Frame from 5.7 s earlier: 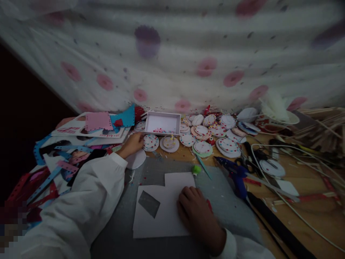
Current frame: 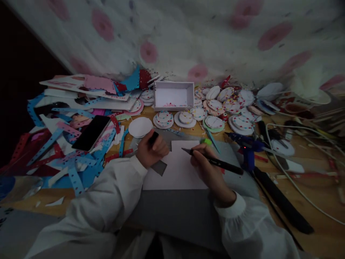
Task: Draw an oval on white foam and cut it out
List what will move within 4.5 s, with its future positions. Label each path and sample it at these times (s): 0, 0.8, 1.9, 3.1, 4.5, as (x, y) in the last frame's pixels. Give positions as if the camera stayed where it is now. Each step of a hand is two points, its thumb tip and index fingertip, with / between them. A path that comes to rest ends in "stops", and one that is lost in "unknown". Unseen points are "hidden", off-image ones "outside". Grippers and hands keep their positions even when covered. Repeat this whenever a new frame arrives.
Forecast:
black marker pen: (215, 162) (207, 161) (214, 158) (205, 162) (206, 167)
black marker cap: (153, 139) (150, 140) (158, 147) stops
left hand: (156, 128)/(154, 151) (159, 130)/(148, 147) (166, 138)/(156, 152) stops
right hand: (193, 151)/(193, 152) (188, 148)/(194, 157) (199, 149)/(201, 154) (186, 153)/(188, 153) (186, 155)/(194, 163)

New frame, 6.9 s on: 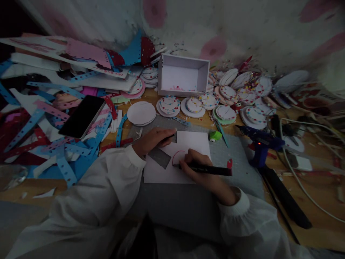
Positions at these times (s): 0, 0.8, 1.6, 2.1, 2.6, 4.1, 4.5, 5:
black marker pen: (205, 169) (209, 169) (214, 163) (219, 157) (222, 148) (218, 154) (222, 154) (226, 155)
right hand: (181, 162)/(189, 167) (184, 169)/(194, 173) (194, 168)/(201, 170) (200, 164)/(207, 165) (203, 155)/(211, 156) (196, 146)/(205, 153) (201, 148)/(210, 153) (203, 151)/(213, 155)

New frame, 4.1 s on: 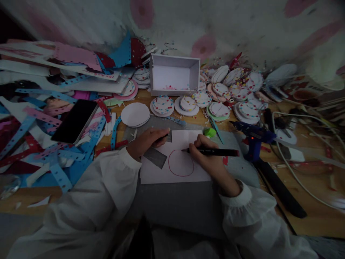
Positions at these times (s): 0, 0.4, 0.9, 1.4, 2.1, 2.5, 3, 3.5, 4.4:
black marker pen: (212, 152) (216, 151) (220, 152) (219, 153) (208, 152) (204, 155) (223, 150) (231, 161) (234, 199)
black marker cap: (160, 138) (159, 138) (160, 138) (160, 138) (160, 138) (160, 139) (162, 139) (175, 157) hidden
left hand: (170, 129)/(158, 145) (170, 128)/(157, 145) (170, 128)/(157, 145) (170, 129)/(158, 144) (169, 128)/(157, 145) (170, 129)/(158, 145) (175, 146)/(166, 147) (192, 170)/(177, 165) (217, 210)/(191, 194)
right hand: (191, 145)/(200, 151) (195, 146)/(204, 151) (198, 149)/(207, 153) (199, 154)/(208, 158) (188, 144)/(196, 151) (181, 147)/(190, 153) (208, 143)/(203, 141) (213, 149)/(205, 157) (216, 184)/(194, 191)

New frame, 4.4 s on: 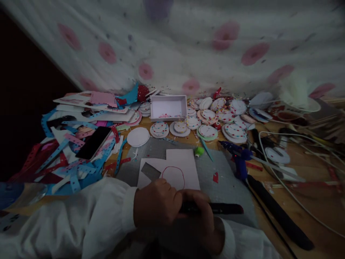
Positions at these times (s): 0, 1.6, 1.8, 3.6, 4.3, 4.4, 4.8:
black marker pen: (208, 208) (157, 142) stops
large black utility knife: (278, 212) (278, 212) (278, 212) hidden (190, 185) (190, 182) (219, 172)
left hand: (192, 216)/(175, 205) (144, 166)/(139, 160) (140, 183)/(141, 166) (146, 189)/(150, 169) (186, 173)/(188, 167) (183, 166)/(187, 163) (181, 166)/(182, 157)
right hand: (195, 195)/(178, 202) (288, 170)/(284, 168) (292, 169)/(287, 164) unknown

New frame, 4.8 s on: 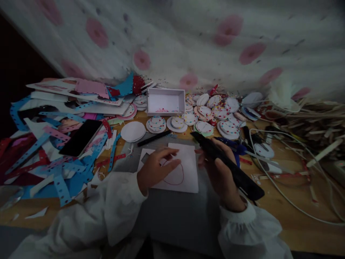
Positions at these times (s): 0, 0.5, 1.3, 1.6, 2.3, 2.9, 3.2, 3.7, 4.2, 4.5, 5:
large black utility knife: (229, 166) (210, 173) (205, 175) (205, 174) (207, 174) (209, 174) (210, 176) (212, 177) (209, 164) (211, 166) (214, 167)
left hand: (182, 162)/(182, 152) (170, 179)/(177, 150) (171, 178)/(178, 154) (170, 179)/(178, 153) (170, 178)/(178, 153) (170, 178)/(178, 153) (170, 178)/(178, 154) (170, 179)/(178, 154) (181, 181)/(181, 150) (183, 181)/(182, 148) unknown
right hand: (213, 158)/(211, 143) (186, 167)/(185, 161) (183, 172)/(177, 167) (183, 173)/(176, 168) (184, 171)/(178, 168) (186, 171)/(180, 169) (188, 173)/(181, 170) (188, 174)/(182, 169) (187, 165)/(183, 164) (188, 166)/(183, 164) (190, 166)/(186, 165)

